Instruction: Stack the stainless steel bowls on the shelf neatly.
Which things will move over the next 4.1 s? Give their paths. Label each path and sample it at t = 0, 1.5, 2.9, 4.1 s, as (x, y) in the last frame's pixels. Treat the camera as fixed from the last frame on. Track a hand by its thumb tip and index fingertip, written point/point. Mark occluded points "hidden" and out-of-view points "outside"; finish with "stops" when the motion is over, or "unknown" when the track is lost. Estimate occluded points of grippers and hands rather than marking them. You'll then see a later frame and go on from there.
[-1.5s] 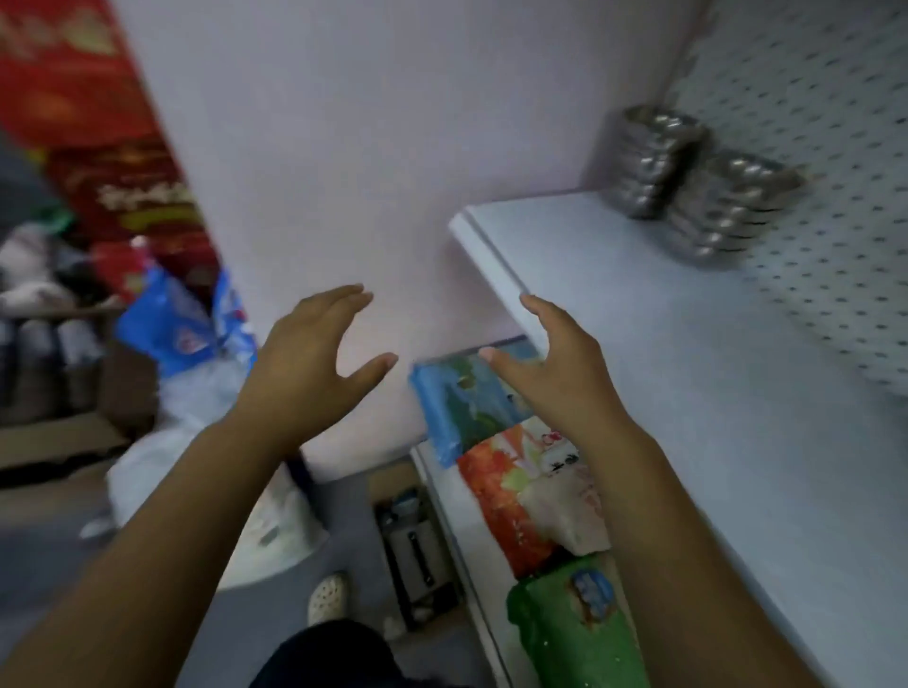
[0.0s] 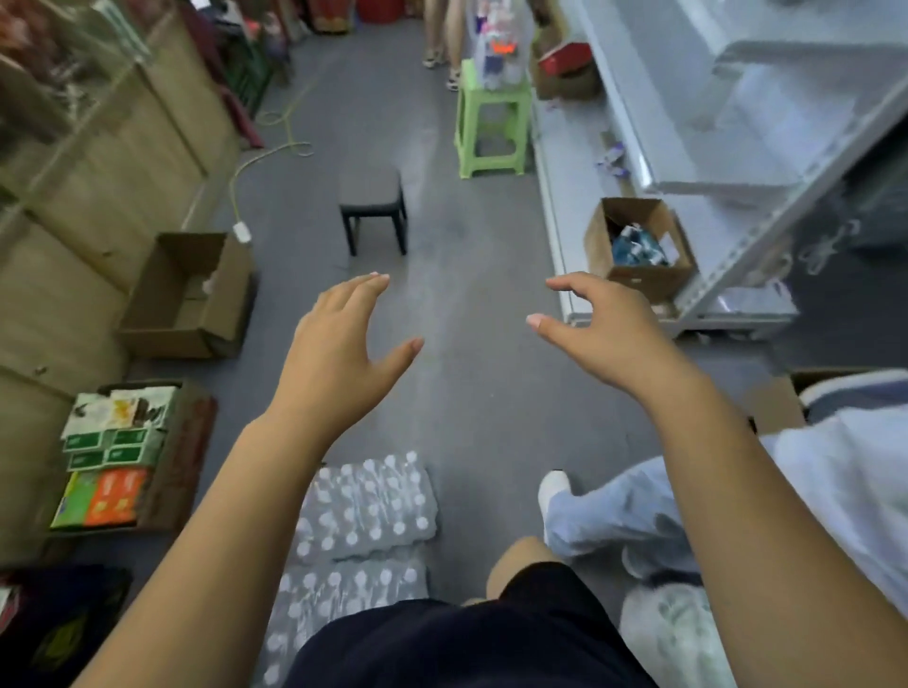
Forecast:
left hand: (415, 332)/(377, 270) outside outside outside
right hand: (532, 307)/(545, 273) outside outside outside

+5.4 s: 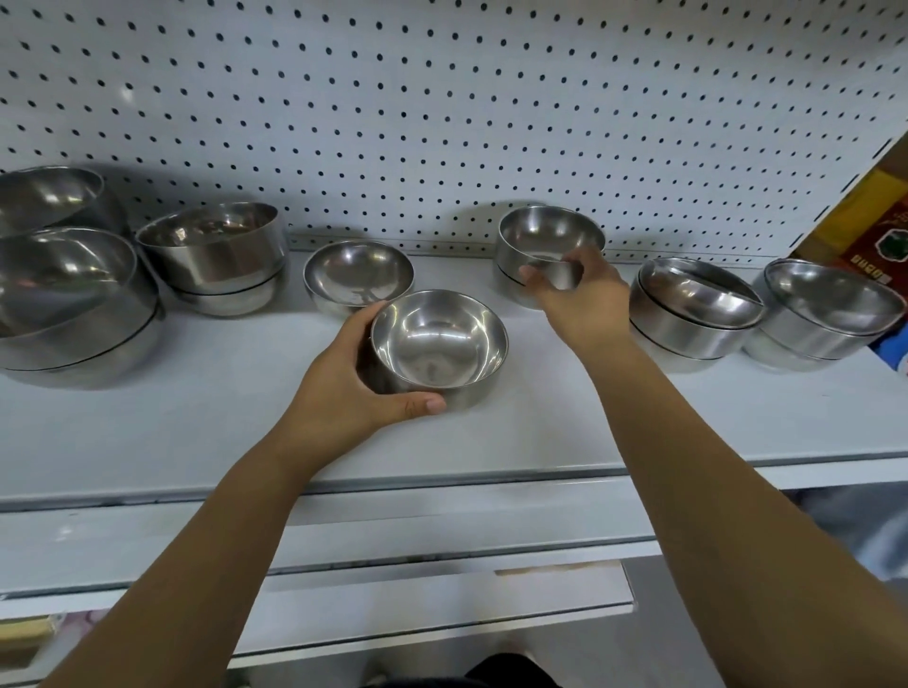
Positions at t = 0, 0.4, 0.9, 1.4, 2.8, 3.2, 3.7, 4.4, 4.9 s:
deep straight-sided steel bowl: (437, 349) (438, 348) (434, 378) (443, 389) (628, 387) (667, 394) (666, 393) (654, 393) (645, 393)
deep straight-sided steel bowl: (549, 245) (549, 227) (457, 297) (447, 321) (603, 330) (640, 335) (643, 334) stops
wide shallow steel bowl: (834, 296) (834, 296) (834, 296) (834, 296) (834, 296) (834, 296) (846, 292) outside (833, 400)
left hand: (446, 411)/(406, 301) (443, 415)/(406, 303) (433, 396)/(400, 300) (437, 391)/(406, 306) (634, 396)/(546, 309) (667, 396)/(577, 311) (666, 398)/(580, 309) (680, 407)/(597, 310) (681, 405)/(591, 307)
right hand: (524, 266)/(555, 264) (535, 253)/(561, 254) (493, 342)/(507, 327) (480, 368)/(502, 302) (755, 326)/(776, 299) (814, 325)/(830, 304) (837, 315)/(835, 329) outside (812, 435)/(820, 431)

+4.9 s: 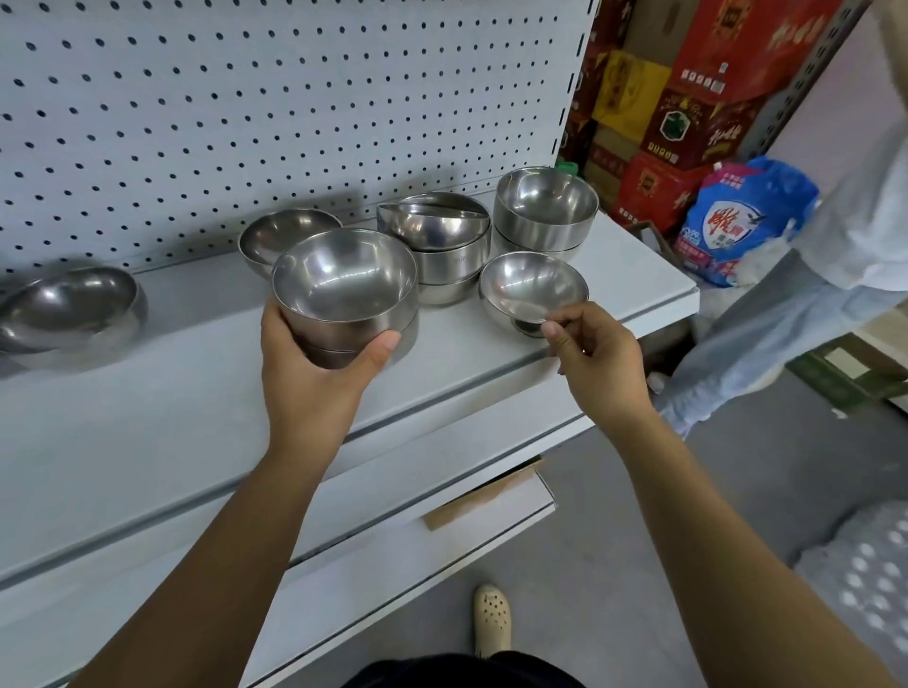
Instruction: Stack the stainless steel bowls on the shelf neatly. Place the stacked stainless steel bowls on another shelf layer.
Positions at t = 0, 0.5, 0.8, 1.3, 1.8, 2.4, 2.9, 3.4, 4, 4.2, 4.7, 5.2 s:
deep straight-sided steel bowl: (348, 343) (363, 338) (377, 338) (383, 339) (373, 346) (380, 348) (386, 346) (364, 350) (403, 420) (515, 473) outside outside
deep straight-sided steel bowl: (345, 288) (353, 284) (365, 283) (364, 283) (353, 287) (365, 316) (373, 319) (357, 321) (407, 388) (526, 447) outside outside
deep straight-sided steel bowl: (545, 207) (545, 207) (548, 206) (542, 167) (412, 164) (341, 251) (345, 256) (339, 255) (421, 310) (564, 370) outside outside
left hand: (396, 341)/(299, 273) (397, 337)/(305, 274) (403, 334)/(306, 272) (400, 334)/(299, 275) (385, 345)/(290, 288) (383, 337)/(289, 295) (353, 292)/(253, 233) (341, 294)/(268, 214) (365, 357)/(340, 250) (494, 388)/(495, 294) outside outside
right hand: (547, 324)/(549, 319) (559, 234)/(585, 206) (531, 230)/(558, 208) (534, 190)/(556, 190) (435, 212)/(451, 192) (383, 292)/(371, 237) (420, 275)/(426, 240) (347, 389)/(385, 285) (395, 445)/(483, 343) (501, 498)/(605, 407) outside outside

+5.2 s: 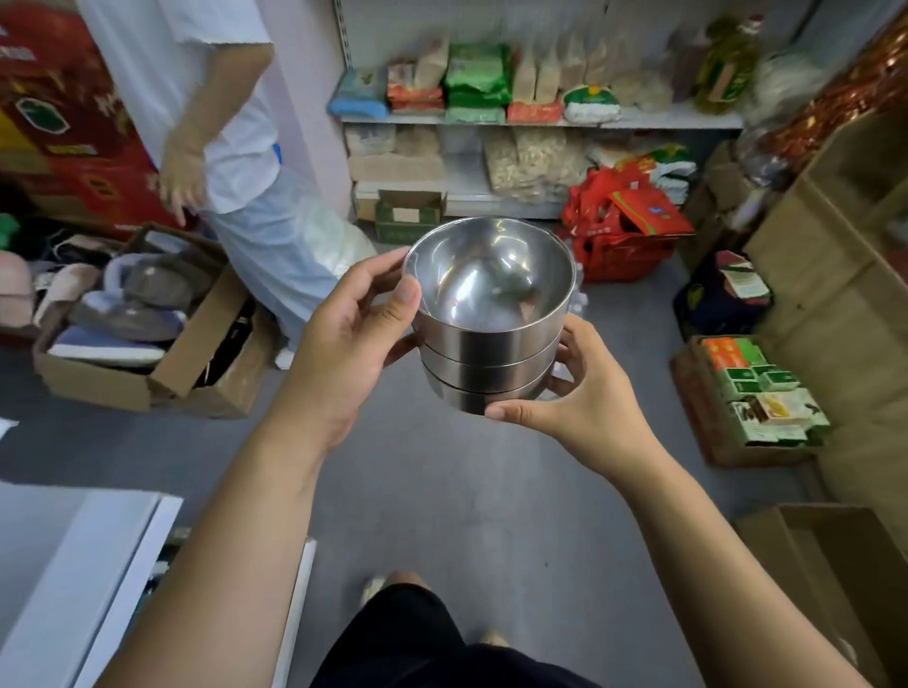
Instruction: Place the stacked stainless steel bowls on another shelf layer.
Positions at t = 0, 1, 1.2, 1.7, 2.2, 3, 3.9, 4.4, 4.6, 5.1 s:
deep straight-sided steel bowl: (488, 386) (449, 90) (459, 51) (460, 5) outside outside stops
deep straight-sided steel bowl: (490, 360) (450, 74) (460, 36) outside outside outside stops
deep straight-sided steel bowl: (491, 289) (460, 52) (464, 17) outside outside outside stops
left hand: (416, 280)/(417, 253) outside outside outside outside outside outside outside outside outside
right hand: (490, 415)/(535, 312) (448, 90)/(478, 56) (460, 51)/(485, 20) outside outside outside outside outside outside outside

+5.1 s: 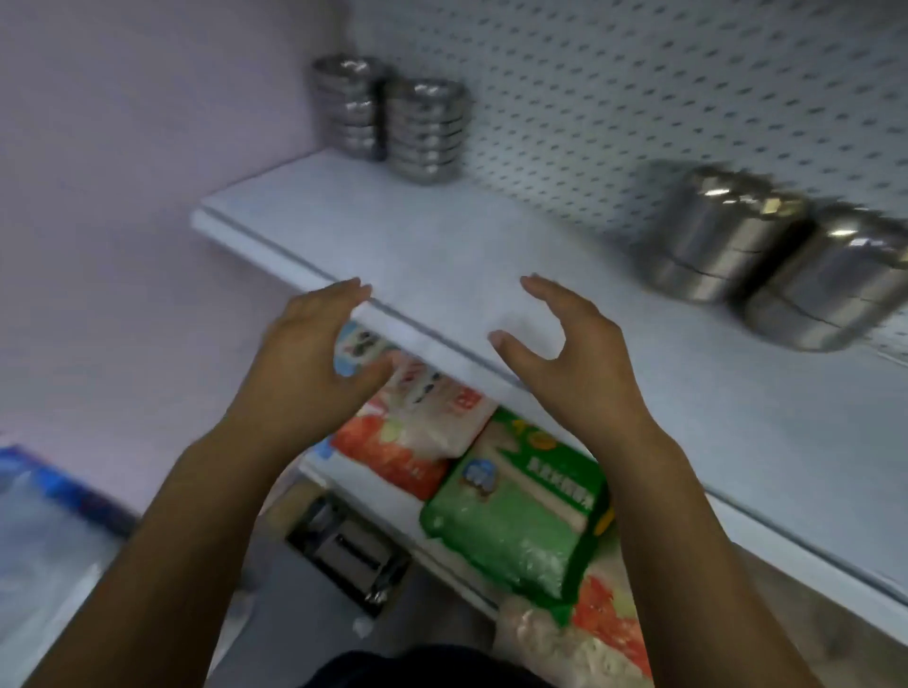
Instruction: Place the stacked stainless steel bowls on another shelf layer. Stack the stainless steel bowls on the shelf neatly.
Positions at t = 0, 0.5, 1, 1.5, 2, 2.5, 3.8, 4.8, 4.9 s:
left hand: (378, 369)/(350, 301) outside unknown
right hand: (481, 339)/(506, 281) outside outside unknown

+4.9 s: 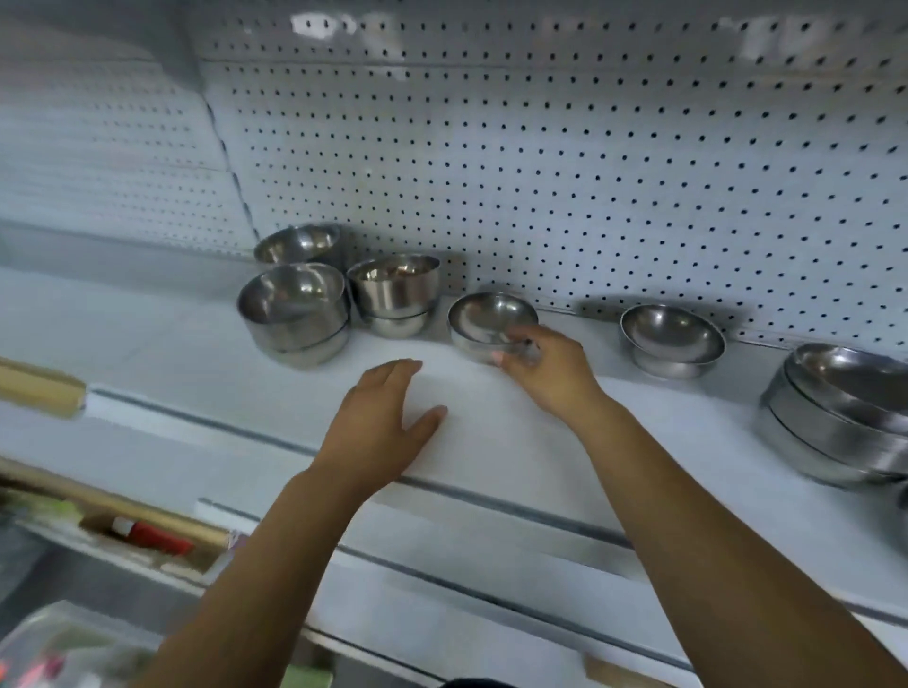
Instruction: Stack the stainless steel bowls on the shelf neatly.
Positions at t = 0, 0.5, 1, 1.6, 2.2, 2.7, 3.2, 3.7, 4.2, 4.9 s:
small shallow steel bowl: (491, 323) (515, 366) (533, 391) (532, 390) (523, 401) (522, 411) (577, 436) (698, 497) (709, 497) (693, 496)
small shallow steel bowl: (671, 339) (671, 339) (671, 339) (666, 336) (566, 351) (533, 376) (595, 396) (722, 454) (739, 455) (713, 450)
left hand: (438, 405)/(415, 358) (481, 400)/(466, 335) (511, 430)/(505, 343) (513, 428)/(503, 337) (507, 426)/(504, 335) (505, 420)/(502, 336) (570, 456)/(566, 359) (726, 532)/(697, 413) (748, 536)/(710, 414) (719, 535)/(690, 415)
right hand: (493, 354)/(503, 335) (531, 411)/(537, 402) (579, 407)/(612, 366) (644, 354)/(663, 362) (568, 399)/(587, 389) (541, 422)/(577, 375) (606, 452)/(663, 403) (778, 524)/(826, 476) (907, 559)/outside outside

